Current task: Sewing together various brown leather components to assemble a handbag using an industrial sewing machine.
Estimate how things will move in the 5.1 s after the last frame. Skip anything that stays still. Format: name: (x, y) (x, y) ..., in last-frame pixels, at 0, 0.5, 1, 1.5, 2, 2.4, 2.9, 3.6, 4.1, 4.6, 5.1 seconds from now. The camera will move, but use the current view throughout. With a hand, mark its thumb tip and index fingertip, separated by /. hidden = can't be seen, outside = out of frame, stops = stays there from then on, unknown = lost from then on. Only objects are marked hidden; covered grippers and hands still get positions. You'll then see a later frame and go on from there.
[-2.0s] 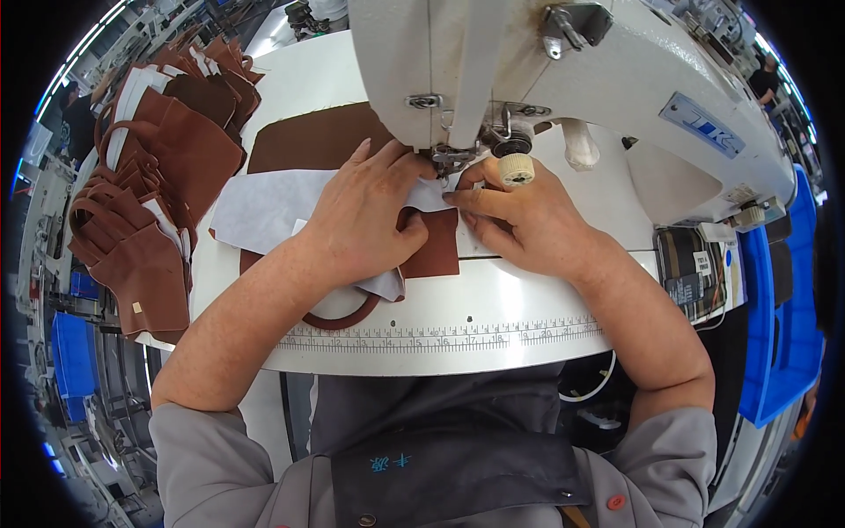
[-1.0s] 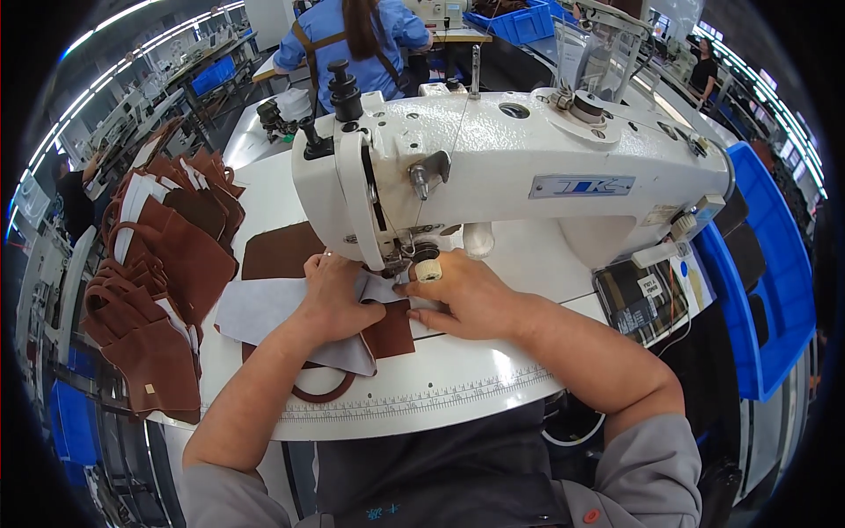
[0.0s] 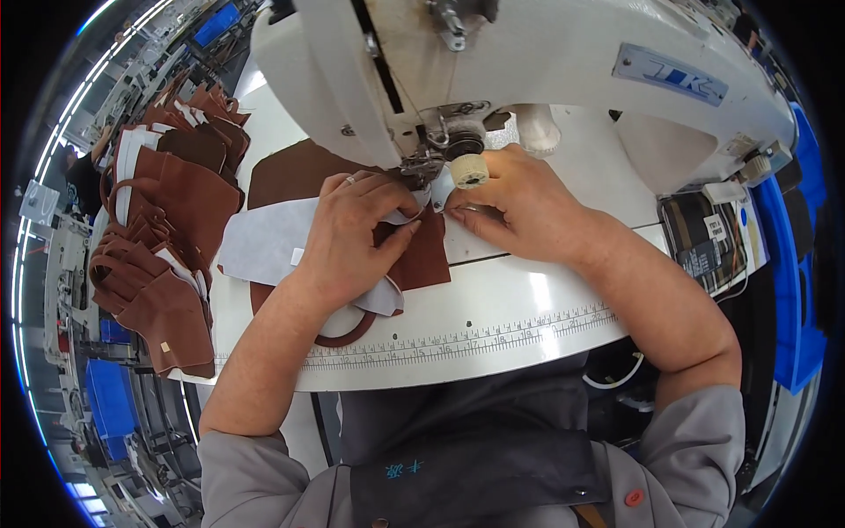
brown leather handbag panel with handle and white lining: (323, 238) (328, 239) (328, 235) (320, 232) (318, 218) (319, 219) (318, 217) (320, 228) (319, 225) (305, 280) (260, 461)
left hand: (408, 226)/(411, 210) (402, 213)/(409, 209) (414, 233)/(422, 215) (412, 228)/(419, 216) (413, 208)/(418, 199) (411, 208)/(417, 195) (415, 205)/(418, 197) (417, 220)/(419, 213) (400, 213)/(409, 198) (353, 280)/(360, 264) (199, 447)/(173, 426)
right hand: (466, 215)/(456, 203) (458, 242)/(450, 232) (462, 222)/(444, 206) (460, 224)/(446, 210) (472, 206)/(461, 186) (479, 151)/(471, 162) (487, 127)/(467, 156) (489, 128)/(469, 147) (447, 164)/(467, 184) (446, 205)/(471, 201) (426, 464)/(398, 394)

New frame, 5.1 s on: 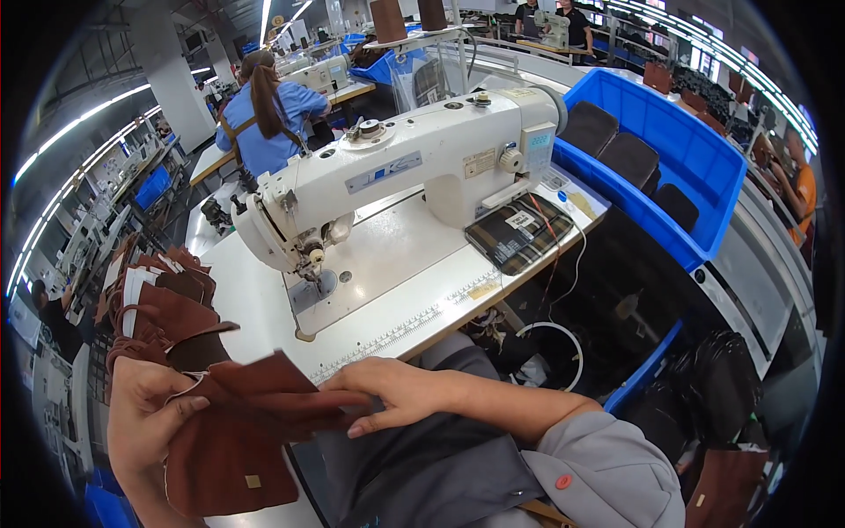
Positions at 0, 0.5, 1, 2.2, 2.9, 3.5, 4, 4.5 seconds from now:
brown leather handbag panel with handle and white lining: (244, 429) (366, 401) (349, 398) (351, 413) (356, 413) (359, 411) (366, 421) (357, 424)
left hand: (206, 415)/(192, 402) (311, 431)/(267, 396) (279, 417)/(291, 410) (281, 448)/(297, 439) (286, 444)/(303, 443) (286, 442)/(303, 440) (286, 443)/(304, 442) (265, 452)/(285, 457)
right hand: (355, 433)/(325, 390) (414, 365)/(423, 362) (455, 323)/(418, 345) (416, 367)/(414, 367) (415, 375)/(406, 360) (414, 364)/(406, 367) (411, 398)/(424, 399) (419, 409)/(448, 401)

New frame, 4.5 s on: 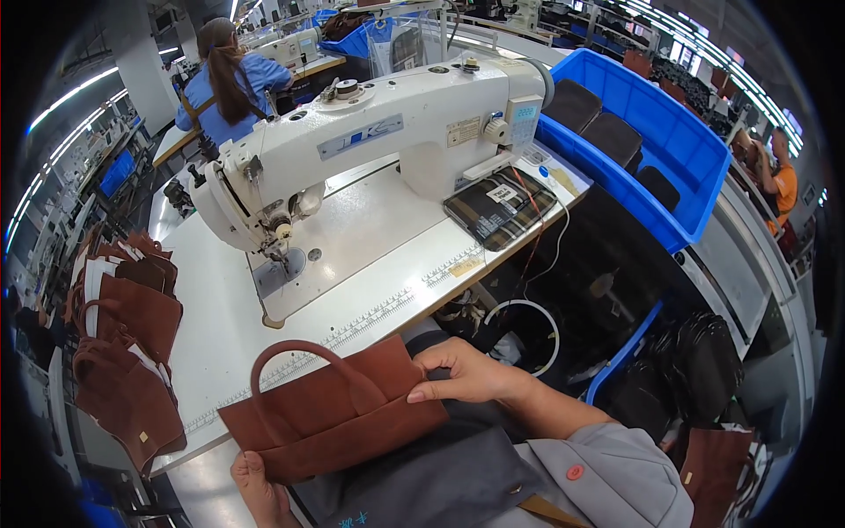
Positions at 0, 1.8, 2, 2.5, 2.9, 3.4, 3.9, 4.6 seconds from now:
brown leather handbag panel with handle and white lining: (337, 416) (380, 386) (338, 406) (297, 478) (290, 487) (285, 470) outside outside
left hand: (242, 453)/(263, 456) (300, 492)/(286, 470) (279, 515)/(246, 490) outside outside (216, 527)/(203, 522) outside outside
right hand: (404, 398)/(433, 386) (430, 394)/(437, 377) (355, 415)/(361, 399) (273, 470)/(273, 463) (259, 478)/(262, 471) (257, 464)/(263, 458) (281, 425)/(279, 421) (332, 437)/(333, 434)

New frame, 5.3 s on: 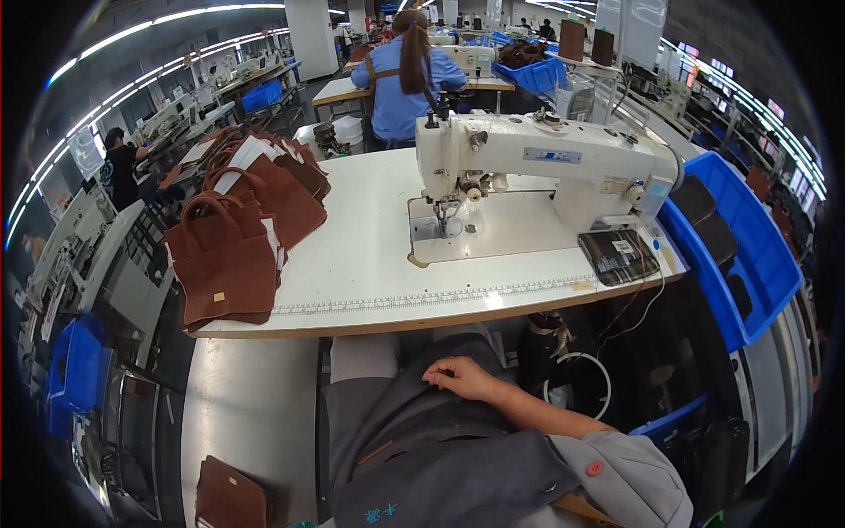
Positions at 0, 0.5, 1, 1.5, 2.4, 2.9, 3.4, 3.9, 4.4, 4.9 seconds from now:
white and orange facial tissue pack: hidden hidden hidden hidden (673, 519) (661, 512) (660, 526) (682, 477) (495, 389) (492, 393)
left hand: (169, 493)/(176, 498) (209, 501)/(204, 505) (392, 425)/(388, 406) (408, 388)/(390, 360) (530, 343)/(507, 334) (421, 372)/(406, 363) (460, 392)/(440, 374) (464, 392)/(447, 378) (479, 402)/(518, 335) (500, 416)/(511, 347)
right hand: (425, 379)/(424, 377) (436, 382)/(436, 377) (453, 392)/(455, 385) (447, 383)/(448, 361) (703, 514)/(712, 509) (644, 519)/(645, 522) outside (692, 486)/(694, 495) (507, 403)/(498, 394) (518, 392)/(518, 381)

